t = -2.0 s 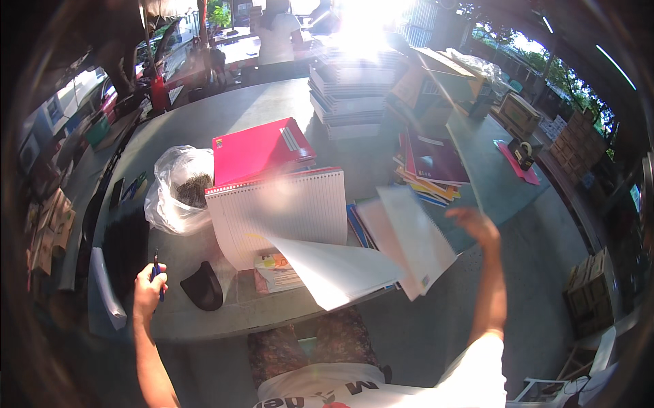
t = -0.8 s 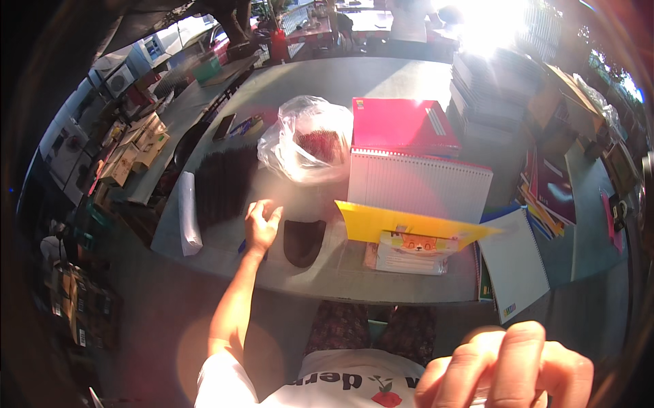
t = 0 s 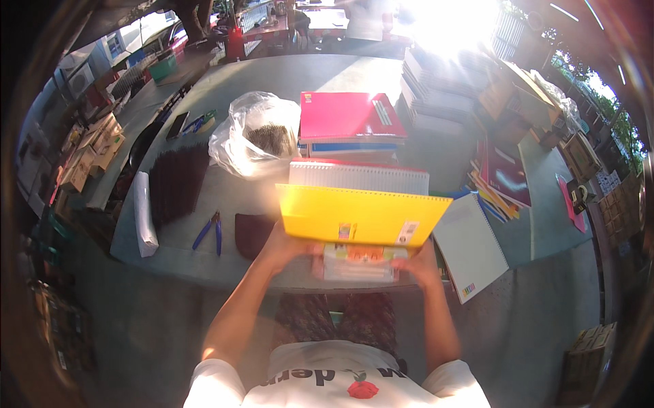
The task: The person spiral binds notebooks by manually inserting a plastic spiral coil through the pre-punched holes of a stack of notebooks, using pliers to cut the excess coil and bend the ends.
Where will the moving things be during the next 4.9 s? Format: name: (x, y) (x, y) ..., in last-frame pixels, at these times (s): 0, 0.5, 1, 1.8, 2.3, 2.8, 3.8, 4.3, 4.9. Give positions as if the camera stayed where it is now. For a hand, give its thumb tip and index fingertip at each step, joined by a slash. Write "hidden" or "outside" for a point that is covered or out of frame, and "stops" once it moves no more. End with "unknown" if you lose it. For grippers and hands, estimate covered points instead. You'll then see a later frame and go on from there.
yellow notebook: (360, 216) (342, 321) (329, 300) (329, 294) (309, 294) (325, 300) (324, 294) (329, 299) (328, 299)
red notebook: (360, 165) (344, 300) (334, 279) (338, 276) (355, 277) (357, 281) (333, 271) stops
wipes pack with orange cartoon: (360, 262) (346, 342) (325, 326) stops
black spiral coil: hidden hidden hidden hidden hidden hidden (174, 181) (223, 305) (233, 327)
left hand: (321, 249)/(316, 221) (299, 328)/(297, 309) (296, 300)/(280, 285) (274, 308)/(275, 301) (201, 203)/(194, 202) (203, 201)/(199, 194) (170, 195)/(165, 197) (229, 296)/(219, 260) (272, 296)/(271, 292)
right hand: (387, 264)/(399, 231) (369, 345)/(379, 314) (378, 288)/(386, 275) (372, 304)/(375, 297) (300, 286)/(297, 256) (304, 293)/(287, 280) (283, 289)/(293, 284) (291, 290)/(292, 280) (281, 292)/(285, 284)

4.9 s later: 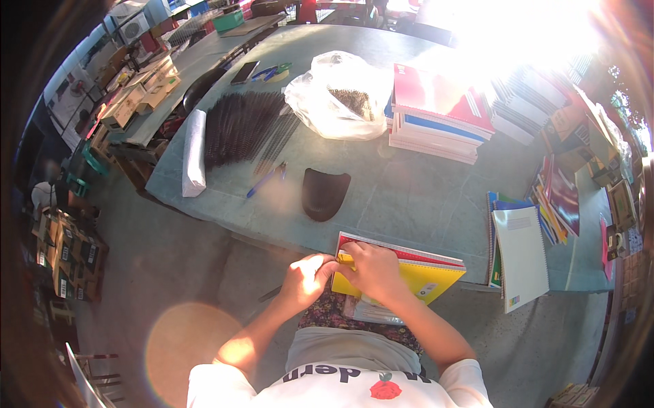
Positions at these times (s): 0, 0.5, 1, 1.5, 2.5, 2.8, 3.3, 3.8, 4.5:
yellow notebook: (407, 278) (410, 278) (410, 280) (409, 276) (405, 276) (379, 275) stops
red notebook: (407, 254) (411, 256) (407, 259) (407, 256) (413, 258) (393, 257) stops
dark rubber pad: (325, 194) (325, 194) (325, 194) (325, 194) (324, 206) (334, 296) (339, 285) (349, 285) (344, 255)
black spiral coil: (278, 291) (288, 282) (288, 270) (301, 253) (293, 254) (286, 265) (291, 268) (312, 259) (314, 242)
left hand: (334, 264)/(331, 259) (336, 258)/(332, 260) (335, 260)/(332, 256) (325, 269)/(326, 258) (316, 191)/(302, 175) (318, 287)/(319, 276) (322, 279)/(338, 262) (331, 283)/(355, 271) (325, 268)/(346, 251)
right hand: (341, 261)/(347, 254) (348, 260)/(347, 251) (345, 268)/(343, 259) (340, 264)/(348, 256) (341, 255)/(347, 248) (375, 273)/(382, 265) (391, 272)/(391, 265) (391, 271)/(391, 265) (384, 268)/(388, 261)

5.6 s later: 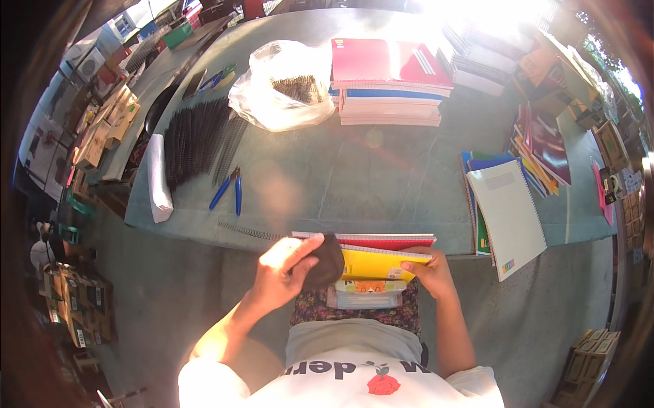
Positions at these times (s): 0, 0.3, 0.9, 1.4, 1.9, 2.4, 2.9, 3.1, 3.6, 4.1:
yellow notebook: (366, 265) (340, 267) (347, 265) (343, 266) (343, 261) (355, 262) (363, 261) (371, 264) (377, 265) (391, 265)
dark rubber pad: (323, 262) (300, 182) (339, 221) (350, 220) (306, 187) (332, 277) (344, 274) (346, 257) (359, 251) (381, 254)
black spiral coil: (291, 240) (293, 246) (298, 254) (316, 248) (303, 242) (305, 248) (319, 243) (321, 240) (328, 244) (332, 242)
left hand: (303, 253)/(309, 230) (285, 179)/(278, 163) (330, 260)/(325, 252) (343, 246)/(348, 213) (285, 196)/(270, 175) (317, 275)/(330, 256) (325, 267)/(340, 249) (328, 259)/(342, 239) (343, 258)/(362, 241) (360, 261)/(382, 240)
right hand: (401, 263)/(398, 254) (351, 266)/(351, 250) (345, 261)/(348, 252) (343, 253)/(344, 246) (357, 250)/(363, 242) (376, 254)/(378, 248) (383, 256)/(385, 250) (404, 262)/(403, 255) (405, 258)/(403, 249) (424, 246)/(403, 250)

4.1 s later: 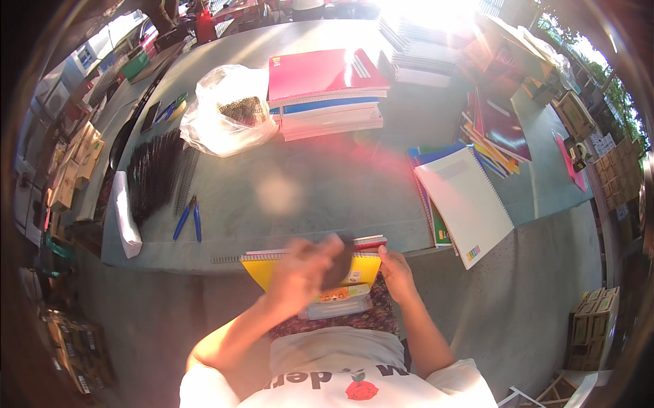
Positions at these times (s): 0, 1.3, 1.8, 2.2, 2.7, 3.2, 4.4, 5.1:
yellow notebook: (353, 270) (294, 277) (296, 273) (296, 276) (308, 275) (304, 273) (305, 280) (285, 281)
blue-handled pliers: (190, 217) (190, 217) (190, 217) (190, 217) (190, 217) (208, 218) (246, 292) (255, 280)
dark rubber pad: (336, 261) (277, 208) stops
black spiral coil: (286, 256) (292, 260) (297, 258) (296, 261) (298, 262) (296, 260) (302, 262) (304, 259)
left hand: (317, 271)/(332, 248) (353, 275)/(358, 260) (386, 271)/(383, 264) (383, 273)/(386, 264) (230, 218)/(210, 204) (213, 235)/(192, 214) (251, 306)/(254, 296) (256, 292)/(260, 283)
right hand: (382, 247)/(363, 254) (381, 263)/(377, 258) (382, 265)/(384, 259) (383, 268)/(383, 263) (374, 262)/(374, 258) (363, 258)/(364, 256) (257, 277)/(252, 261) (261, 265)/(244, 260)

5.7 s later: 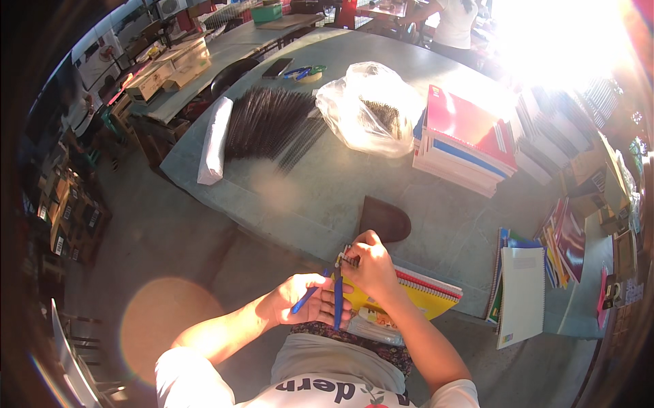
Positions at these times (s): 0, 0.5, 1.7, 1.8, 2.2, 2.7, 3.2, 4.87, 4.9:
yellow notebook: (407, 299) (403, 291) (533, 296) stops
red notebook: (419, 284) (419, 284) (419, 284) (419, 284) (412, 294) (406, 295) stops
blue-handled pliers: (327, 289) (308, 286) (329, 190) stops
black spiral coil: (405, 284) (412, 279) (513, 288) (514, 283) (513, 292) stops
black spiral coil: hidden hidden hidden hidden (275, 137) (302, 277) (307, 267) (314, 251) (315, 250)
left hand: (328, 281)/(343, 293) (311, 300)/(307, 298) (306, 172)/(299, 165) (289, 169)/(285, 166) (232, 134)/(232, 134) (333, 290)/(336, 269) (342, 270)/(340, 262) (332, 264)/(333, 249) (338, 260)/(340, 241)
right hand: (345, 266)/(349, 258) (353, 258)/(355, 251) (508, 309)/(515, 297) (490, 302)/(498, 291) (357, 265)/(362, 252) (352, 276)/(362, 272) (361, 264)/(355, 259) (357, 259)/(360, 257) (357, 260)/(360, 258)

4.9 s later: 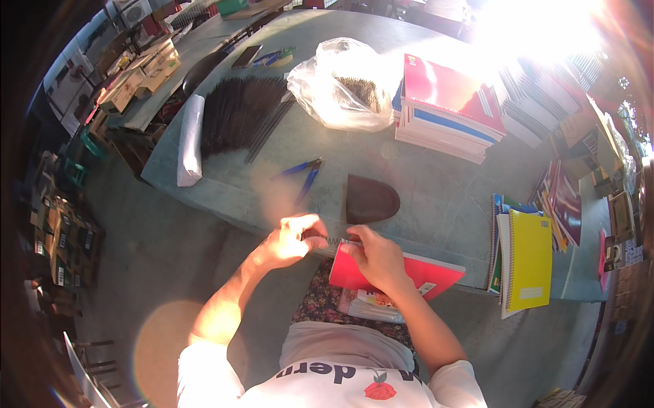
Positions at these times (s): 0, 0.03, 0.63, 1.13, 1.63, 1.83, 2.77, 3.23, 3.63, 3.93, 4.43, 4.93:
red notebook: (396, 274) (397, 274) (392, 272) (383, 275) (380, 274) (378, 273) (384, 275) (384, 277) (372, 278) (376, 276) (374, 276) (379, 275)
dark rubber pad: (371, 199) (371, 199) (313, 181) (333, 266) (332, 264) (337, 262) (363, 260) (359, 281) (340, 237) (361, 248) (377, 240) (386, 255)
black spiral coil: (301, 239) (302, 238) (310, 235) (308, 243) (295, 226) (312, 234) (301, 222) (336, 240) (356, 252) (375, 250) (381, 255) (398, 258)
left hand: (321, 250)/(321, 233) (327, 245)/(326, 224) (308, 190)/(286, 166) (315, 257)/(328, 238) (319, 255)/(329, 240) (321, 251)/(329, 236) (349, 255)/(361, 241) (350, 261)/(361, 248) (341, 250)/(354, 236) (354, 249)/(365, 236) (364, 238)/(372, 220) (377, 257)/(395, 244)
right hand: (346, 242)/(349, 239) (346, 243)/(349, 240) (370, 250)/(376, 238) (393, 266)/(400, 259) (388, 265)/(392, 259) (389, 264)/(392, 261) (394, 267)/(398, 264) (421, 291)/(420, 283) (414, 284)/(412, 277) (420, 282)/(419, 274) (422, 277)/(421, 270) (423, 275)/(422, 268)

